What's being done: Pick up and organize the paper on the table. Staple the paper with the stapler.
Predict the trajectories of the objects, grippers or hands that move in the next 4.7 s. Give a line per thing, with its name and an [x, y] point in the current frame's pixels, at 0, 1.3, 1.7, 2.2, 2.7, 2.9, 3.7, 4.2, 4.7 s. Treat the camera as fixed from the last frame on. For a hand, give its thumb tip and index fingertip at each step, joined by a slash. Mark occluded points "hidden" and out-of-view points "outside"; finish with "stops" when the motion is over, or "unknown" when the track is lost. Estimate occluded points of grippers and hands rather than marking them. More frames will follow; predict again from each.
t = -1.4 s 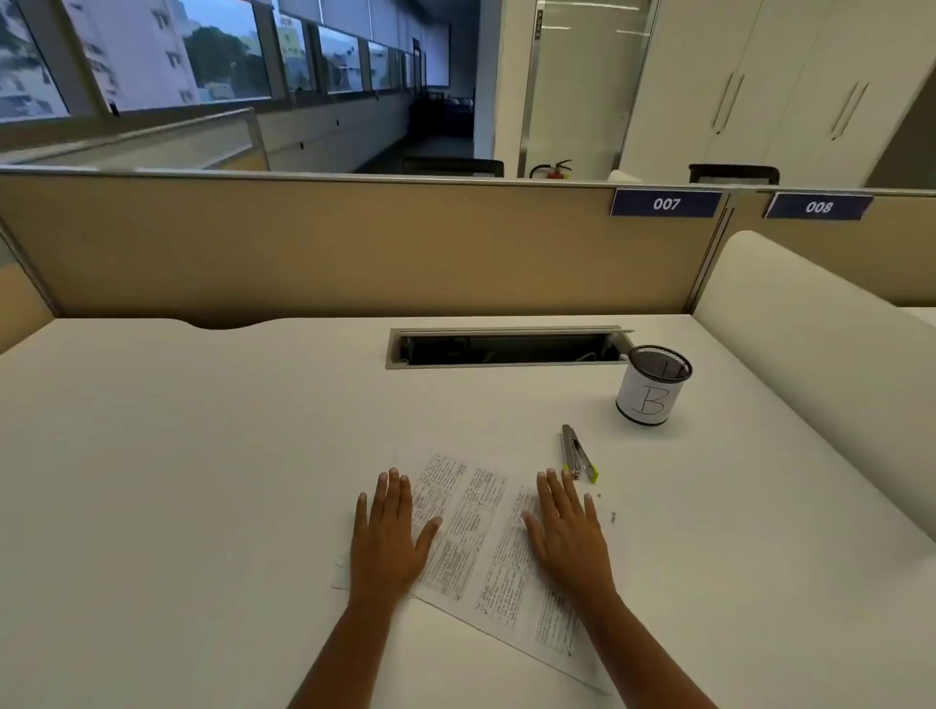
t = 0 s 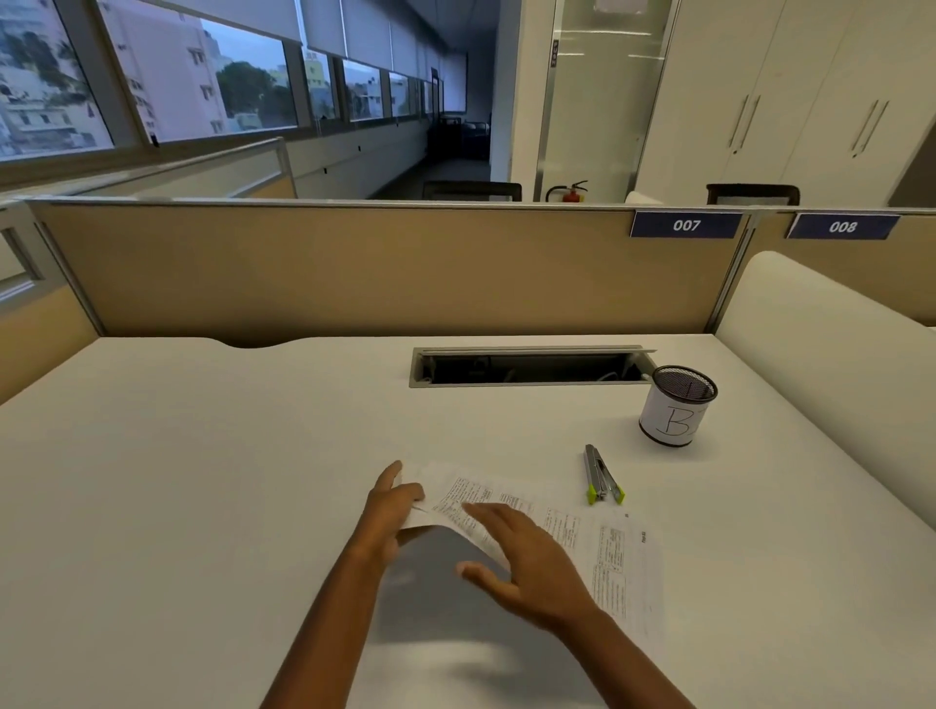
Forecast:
stack of printed paper sheets: [541, 534] [518, 451] [488, 404] [446, 420] [463, 440] [474, 437] [522, 405] [538, 407] [545, 422]
silver and green stapler: [601, 477] [601, 477] [601, 477] [583, 470] [556, 490] [534, 469] [525, 459] stops
left hand: [420, 492]/[406, 463] [487, 376]/[488, 384] [423, 319]/[427, 334] [405, 366]/[408, 369] [430, 387]/[434, 392] [449, 397]/[447, 400] [476, 411]/[464, 403] [481, 417]/[471, 413] [480, 413]/[487, 422]
right hand: [455, 559]/[460, 501] [519, 392]/[517, 389] [609, 355]/[601, 336] [558, 481]/[566, 463] [557, 493]/[549, 490] [528, 473]/[499, 462] [491, 427]/[474, 449] [498, 420]/[478, 450] [499, 422]/[478, 450]

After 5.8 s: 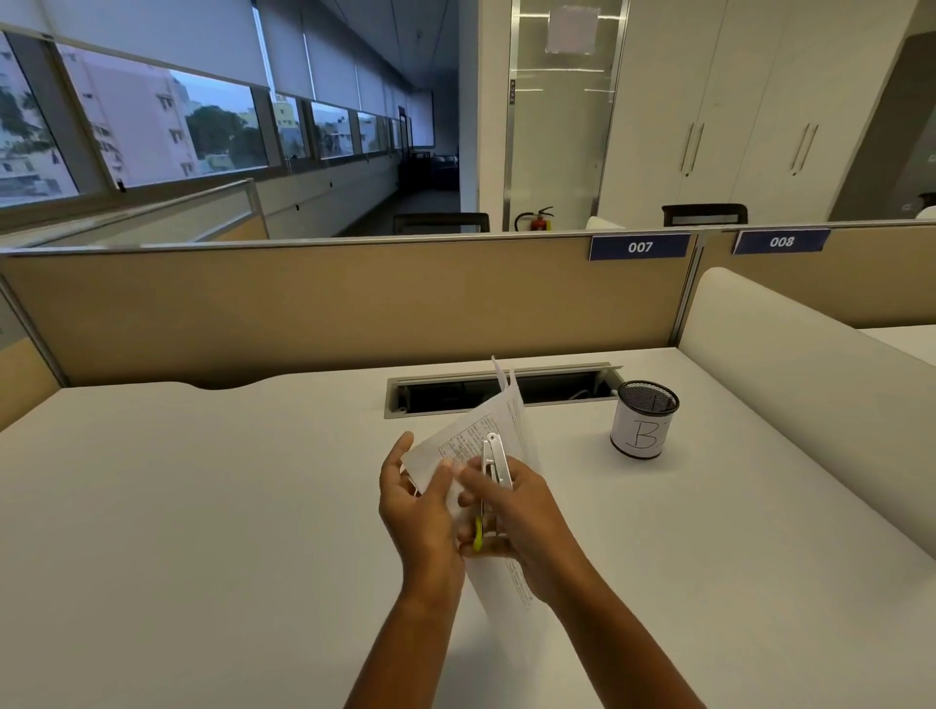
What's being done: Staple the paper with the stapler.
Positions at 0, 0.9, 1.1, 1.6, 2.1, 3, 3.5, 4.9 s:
stack of printed paper sheets: [471, 446] [457, 505] [466, 536] [470, 536] [433, 433] [435, 439] [429, 438] [411, 442]
left hand: [449, 455]/[412, 428] [446, 450]/[439, 446] [453, 451]/[450, 443] [455, 450]/[452, 440] [452, 455]/[451, 453] [452, 443]/[456, 434] [453, 443]/[457, 437] [462, 442]/[470, 434]
right hand: [454, 462]/[457, 457] [468, 463]/[461, 462] [464, 453]/[458, 469] [467, 449]/[464, 478] [473, 448]/[451, 489] [469, 445]/[467, 478] [475, 440]/[464, 471] [481, 430]/[469, 465]

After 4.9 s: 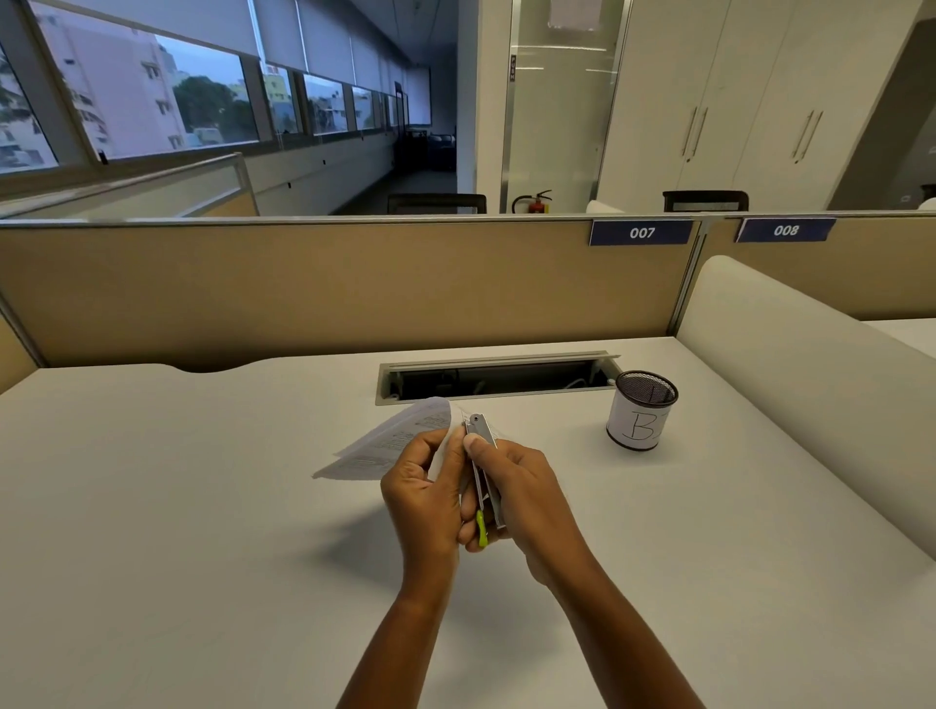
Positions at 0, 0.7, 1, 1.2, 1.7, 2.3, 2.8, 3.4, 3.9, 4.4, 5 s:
stack of printed paper sheets: [402, 436] [402, 439] [400, 441] [399, 442] [484, 494] [466, 517] [467, 530] [472, 540] [473, 517] [471, 503] [480, 501]
silver and green stapler: [484, 479] [486, 481] [492, 484] [494, 489] [548, 453] [514, 461] [528, 428] [540, 434] [531, 420] [528, 429] [531, 421]
left hand: [456, 436]/[464, 427] [455, 431]/[470, 435] [459, 432]/[481, 440] [460, 433]/[484, 435] [438, 400]/[440, 395] [468, 406]/[467, 411] [476, 410]/[481, 419] [484, 418]/[486, 427] [478, 403]/[480, 411] [477, 400]/[472, 411] [483, 409]/[483, 425]
right hand: [477, 424]/[464, 461] [484, 428]/[440, 451] [483, 434]/[443, 456] [485, 438]/[448, 468] [522, 404]/[514, 427] [487, 436]/[493, 438] [491, 443]/[501, 429] [508, 442]/[501, 428] [505, 415]/[502, 415] [497, 434]/[493, 416] [503, 428]/[505, 408]

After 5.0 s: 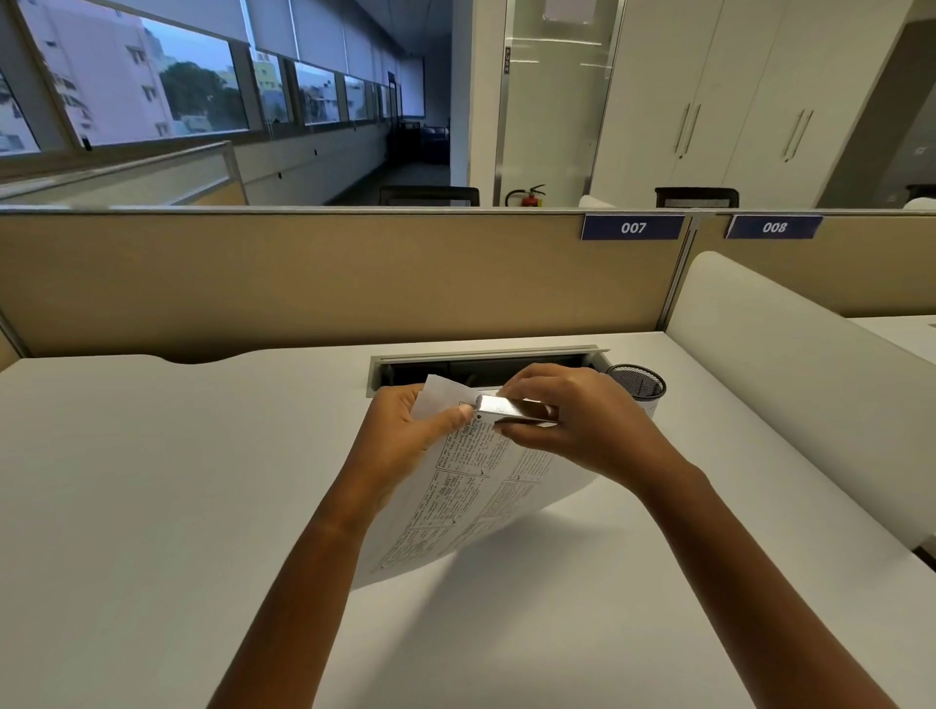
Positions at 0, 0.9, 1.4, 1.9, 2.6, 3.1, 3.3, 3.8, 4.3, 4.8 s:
stack of printed paper sheets: [468, 490] [444, 539] [442, 538] [437, 537] [436, 529] [448, 524] [451, 527] [466, 526] [458, 520] [459, 514]
silver and green stapler: [519, 411] [507, 414] [509, 421] [506, 425] [514, 430] [522, 432] [525, 434] [553, 441] [593, 512] [601, 521]
left hand: [472, 399]/[471, 415] [463, 395]/[459, 409] [459, 396]/[456, 415] [455, 393]/[451, 409] [456, 395]/[452, 409] [464, 392]/[458, 398] [461, 396]/[457, 401] [447, 397]/[450, 403] [415, 386]/[417, 395] [406, 386]/[415, 399]
right hand: [492, 418]/[494, 399] [485, 419]/[479, 410] [482, 421]/[475, 415] [479, 418]/[469, 408] [483, 411]/[474, 409] [503, 406]/[482, 423] [504, 403]/[484, 421] [523, 419]/[513, 433] [619, 555]/[601, 513] [597, 524]/[597, 506]

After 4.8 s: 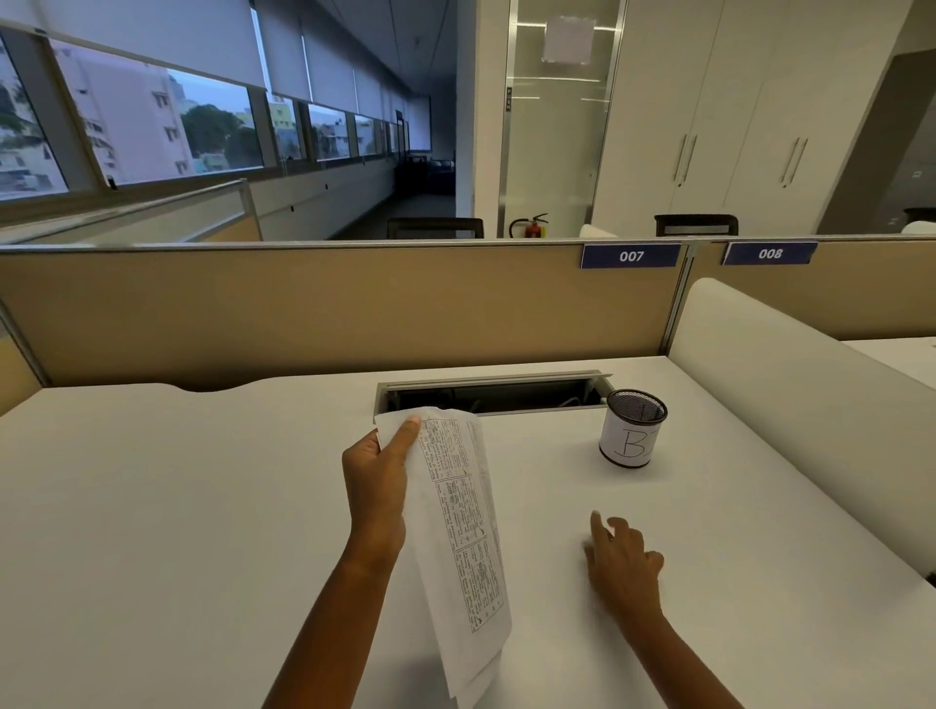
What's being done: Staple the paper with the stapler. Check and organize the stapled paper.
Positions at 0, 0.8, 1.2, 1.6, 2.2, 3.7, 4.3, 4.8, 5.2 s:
stack of printed paper sheets: [461, 538] [488, 489] [502, 474] [483, 490] [487, 508] [472, 519] [466, 525] [465, 512] [460, 481]
silver and green stapler: [606, 550] [621, 570] stops
left hand: [410, 413]/[418, 425] [446, 351]/[444, 349] [445, 361]/[440, 356] [436, 381]/[441, 381] [434, 382]/[451, 384] [452, 392]/[459, 386] [461, 390]/[463, 381] [458, 387]/[467, 394] [422, 380]/[427, 385]
right hand: [601, 550]/[601, 532] [506, 399]/[474, 371] [514, 344]/[494, 314] [474, 365]/[468, 342] [453, 399]/[457, 400] [449, 389]/[459, 384] [449, 389]/[461, 373] [458, 385]/[471, 377] [478, 396]/[482, 400]

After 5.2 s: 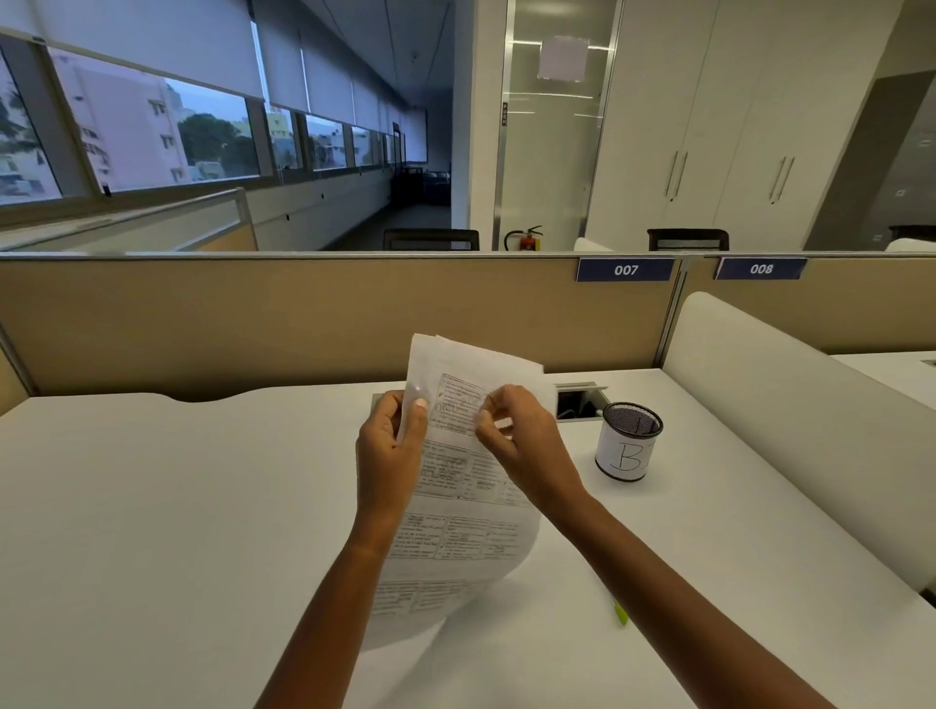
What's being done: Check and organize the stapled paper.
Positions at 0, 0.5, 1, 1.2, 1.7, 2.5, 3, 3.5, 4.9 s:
stack of printed paper sheets: [458, 497] [460, 454] [471, 551] [469, 560] [460, 558] [462, 558] [458, 530] [455, 461] [453, 489]
left hand: [420, 394]/[425, 399] [374, 388]/[388, 380] [401, 467]/[401, 470] [417, 527]/[414, 516] [408, 547]/[394, 531] [401, 541]/[393, 529] [399, 515]/[394, 501] [409, 449]/[402, 426] [361, 405]/[407, 429]
right hand: [476, 411]/[481, 415] [537, 431]/[530, 439] [536, 494]/[551, 506] [536, 514]/[550, 520] [623, 426]/[620, 436] [647, 404]/[640, 407] [513, 506]/[512, 501] [511, 468]/[519, 436] [550, 417]/[539, 408]

